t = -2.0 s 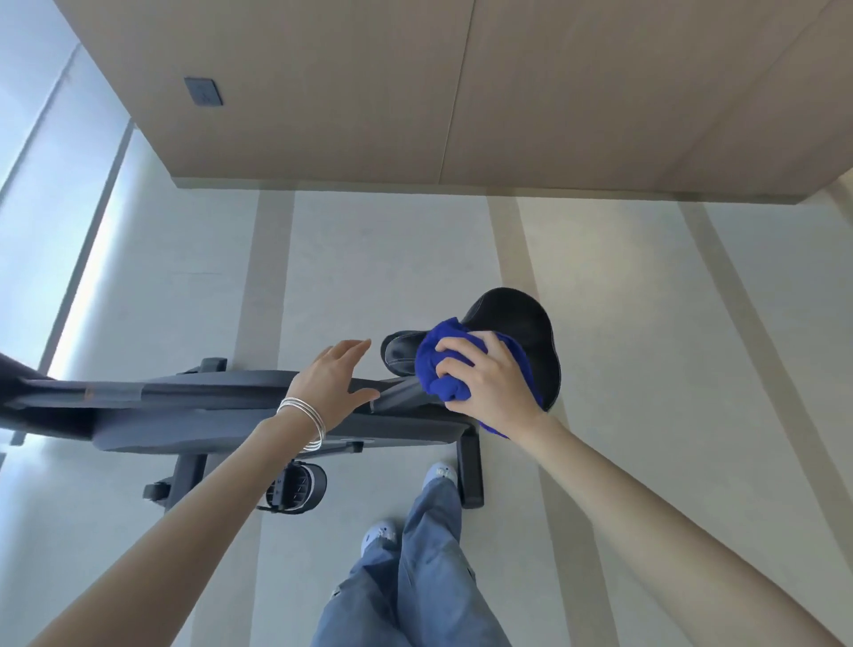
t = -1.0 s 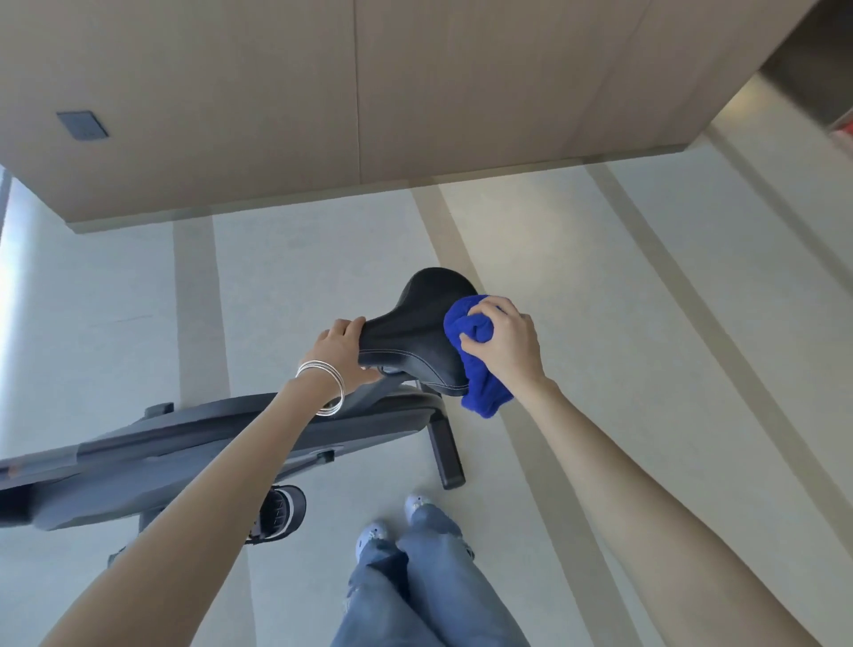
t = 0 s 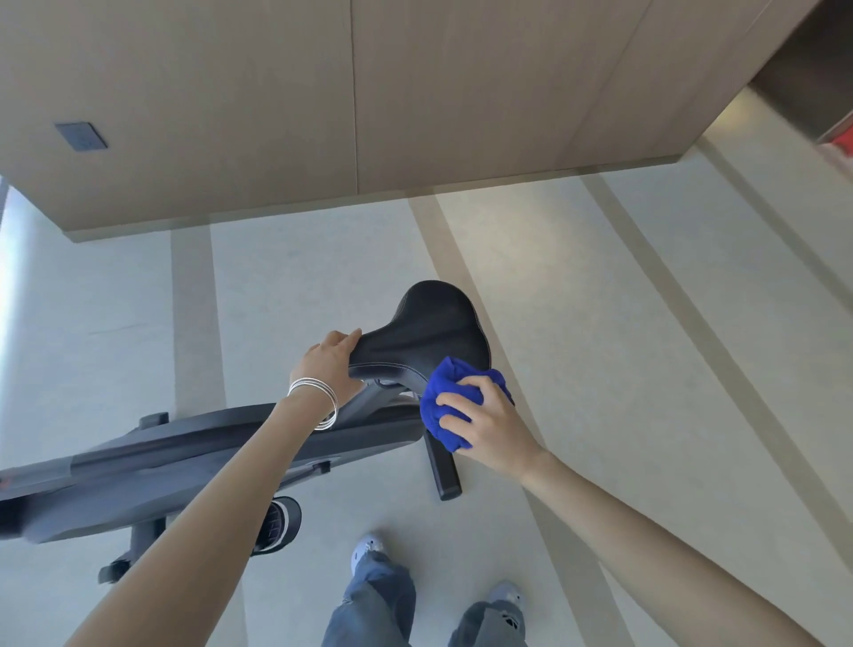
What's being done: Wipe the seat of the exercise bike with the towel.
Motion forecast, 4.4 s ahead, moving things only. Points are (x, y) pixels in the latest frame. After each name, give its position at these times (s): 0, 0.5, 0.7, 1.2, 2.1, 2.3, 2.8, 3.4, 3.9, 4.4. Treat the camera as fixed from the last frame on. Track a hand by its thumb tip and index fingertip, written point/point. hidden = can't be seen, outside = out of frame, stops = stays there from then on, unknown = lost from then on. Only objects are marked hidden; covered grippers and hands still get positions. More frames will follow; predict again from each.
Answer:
blue towel: (456, 398) (460, 369) (450, 354) (433, 336) (415, 329) (402, 332) (350, 353) (488, 281) (460, 280) (499, 326)
left hand: (361, 375)/(358, 328) (353, 369)/(351, 333) (343, 373)/(338, 337) (352, 427)/(316, 392) (363, 394)/(318, 375) (354, 389)/(308, 373) (350, 433)/(308, 415) (407, 373)/(371, 347) (432, 391)/(388, 368) (449, 417)/(414, 379)
right hand: (464, 418)/(456, 422) (454, 381)/(452, 364) (438, 367)/(436, 349) (414, 345)/(401, 335) (404, 338)/(388, 339) (384, 347)/(366, 341) (337, 366)/(319, 364) (488, 270)/(470, 272) (460, 285)/(447, 273) (496, 339)/(496, 319)

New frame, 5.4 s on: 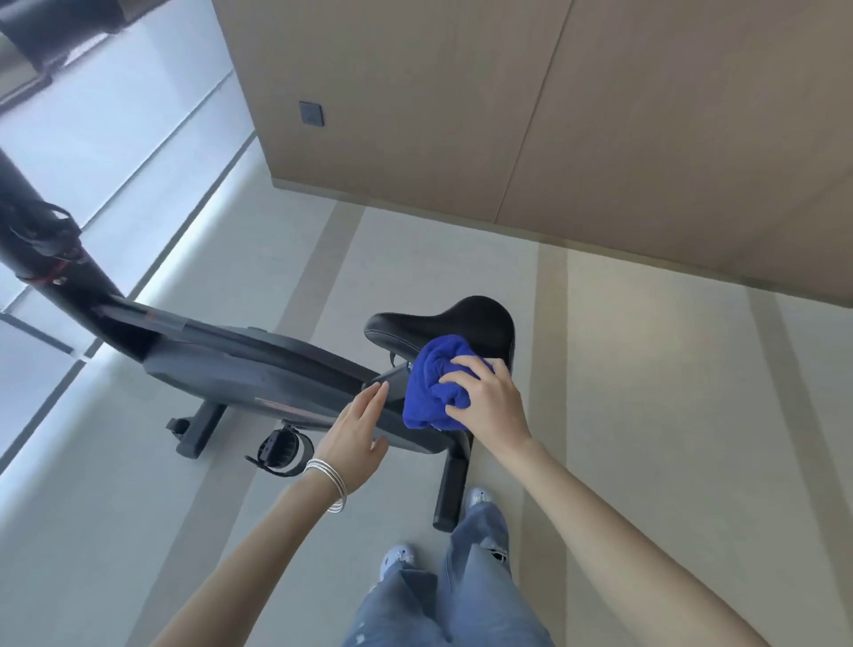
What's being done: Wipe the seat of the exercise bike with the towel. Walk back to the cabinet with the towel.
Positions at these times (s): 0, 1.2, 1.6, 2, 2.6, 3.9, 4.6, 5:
blue towel: (437, 382) (779, 603) outside outside outside outside hidden hidden
left hand: (380, 431)/(383, 378) (712, 629)/(761, 600) outside outside outside outside outside unknown
right hand: (452, 408)/(444, 384) (791, 603)/(808, 580) outside outside outside outside unknown

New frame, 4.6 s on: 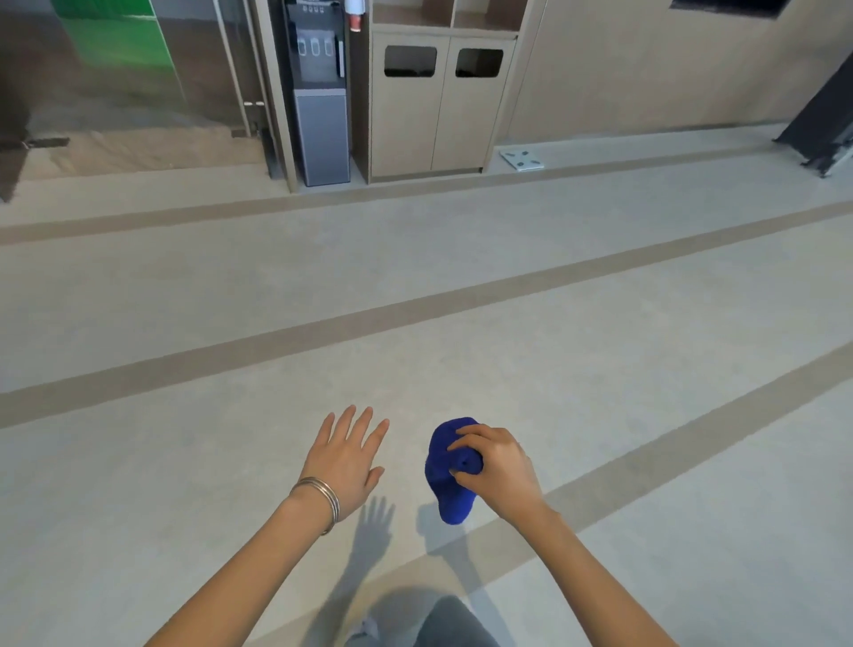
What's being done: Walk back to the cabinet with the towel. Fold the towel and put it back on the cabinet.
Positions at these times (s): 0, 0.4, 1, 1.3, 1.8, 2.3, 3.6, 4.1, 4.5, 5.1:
blue towel: (453, 467) (454, 366) (483, 251) (471, 211) (456, 167) (486, 126) (481, 77) (478, 52) (462, 42) (423, 4)
left hand: (383, 459)/(385, 411) (396, 363)/(396, 330) (440, 246)/(436, 224) (431, 207)/(430, 187) (427, 164)/(431, 148) (460, 128)/(460, 114) (461, 79)/(459, 70) (461, 54)/(458, 46) (450, 49)/(447, 40) (411, 15)/(407, 7)
right hand: (460, 468)/(450, 448) (458, 362)/(451, 349) (485, 248)/(478, 240) (473, 208)/(468, 202) (458, 163)/(456, 157) (486, 125)/(482, 122) (481, 75)/(478, 73) (479, 51)/(474, 49) (463, 40)/(459, 38) outside

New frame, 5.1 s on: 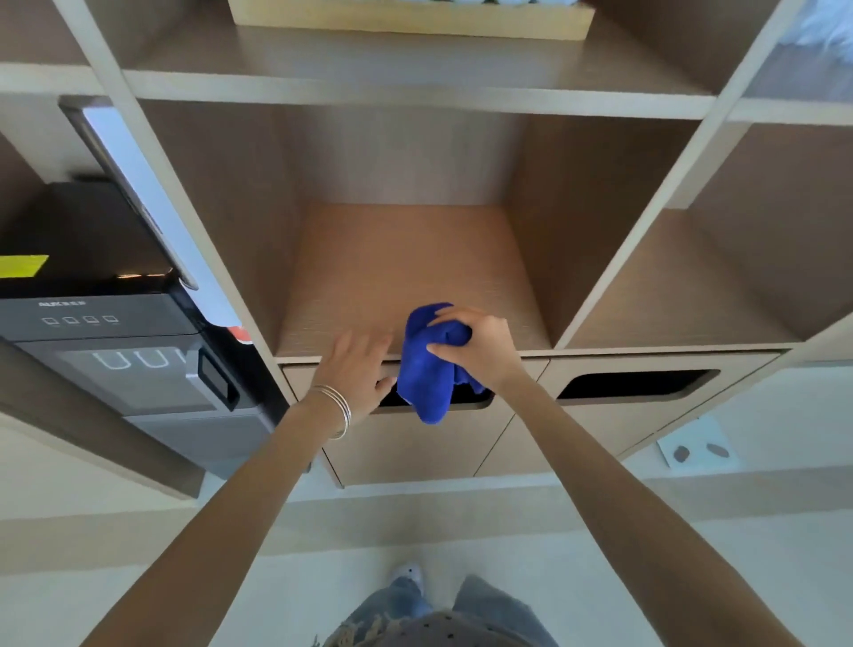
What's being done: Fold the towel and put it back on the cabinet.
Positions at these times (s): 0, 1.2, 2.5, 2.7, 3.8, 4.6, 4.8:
blue towel: (432, 362) (429, 309) (421, 296) (416, 296) (416, 293) (436, 291) (435, 288)
left hand: (390, 373)/(388, 329) (412, 336)/(410, 304) (371, 260)/(372, 243) (415, 321)/(415, 292) (409, 337)/(415, 307) (431, 326)/(426, 311) (409, 304)/(407, 300)
right hand: (433, 348)/(430, 325) (456, 325)/(458, 303) (481, 253)/(473, 241) (464, 307)/(458, 295) (463, 274)/(448, 267) (470, 313)/(465, 284) (466, 286)/(471, 268)

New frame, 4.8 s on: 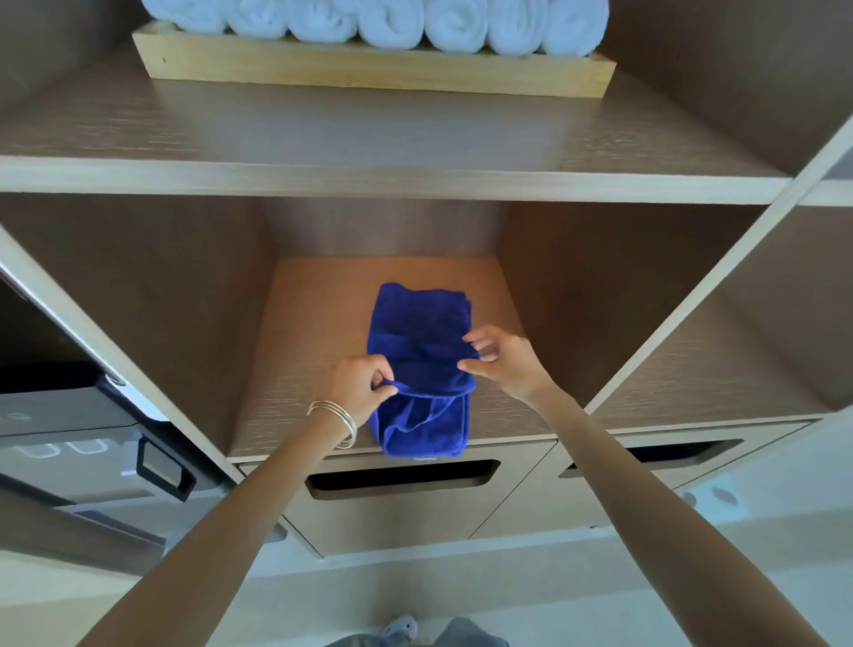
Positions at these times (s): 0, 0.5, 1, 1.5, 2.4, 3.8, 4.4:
left hand: (393, 386)/(390, 382) (378, 425)/(368, 411) (371, 447)/(368, 440) (368, 447)/(365, 426) (358, 422)/(359, 414) (382, 383)/(387, 366) (411, 394)/(406, 350)
right hand: (459, 365)/(464, 341) (460, 412)/(455, 403) (446, 355)/(446, 352) (441, 396)/(448, 378) (477, 416)/(472, 406) (445, 363)/(439, 355) (475, 384)/(456, 374)

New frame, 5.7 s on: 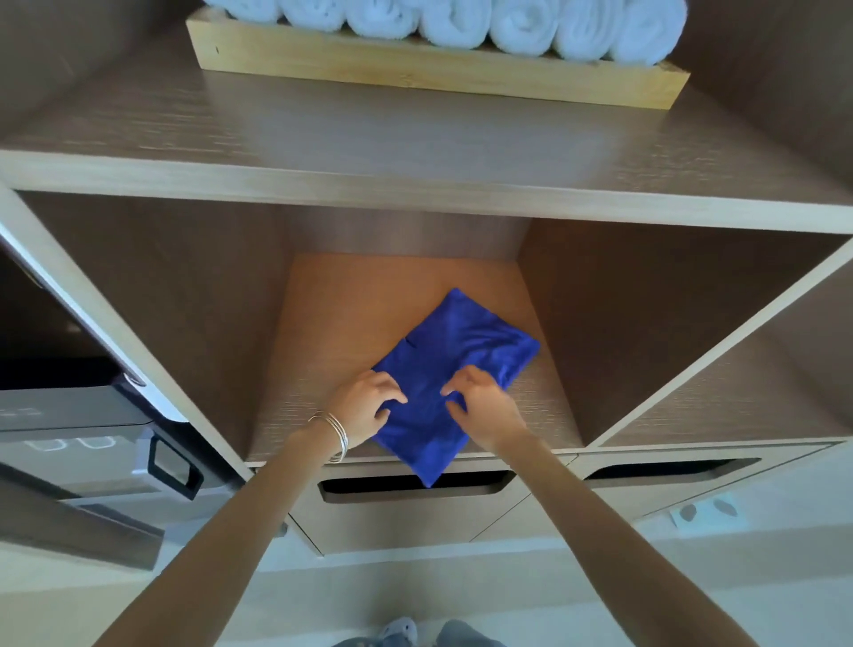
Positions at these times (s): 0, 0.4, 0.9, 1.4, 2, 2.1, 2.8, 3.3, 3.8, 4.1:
blue towel: (443, 378) (457, 378) (460, 382) (477, 426) (482, 440) (482, 428) (479, 405) (484, 376) (496, 322) (494, 323)
left hand: (385, 406)/(403, 399) (413, 472)/(418, 439) (403, 461)/(406, 449) (412, 485)/(422, 470) (435, 420)/(432, 410) (438, 388)/(432, 383) (443, 371)/(454, 359) (448, 403)/(480, 380) (469, 338)/(489, 321) (456, 358)/(469, 345)
right hand: (457, 399)/(448, 388) (488, 416)/(477, 405) (487, 481)/(470, 457) (517, 509)/(499, 490) (543, 426)/(533, 417) (539, 398)/(532, 393) (531, 387)/(514, 376) (523, 412)/(508, 387) (533, 354)/(524, 335) (533, 355)/(522, 350)

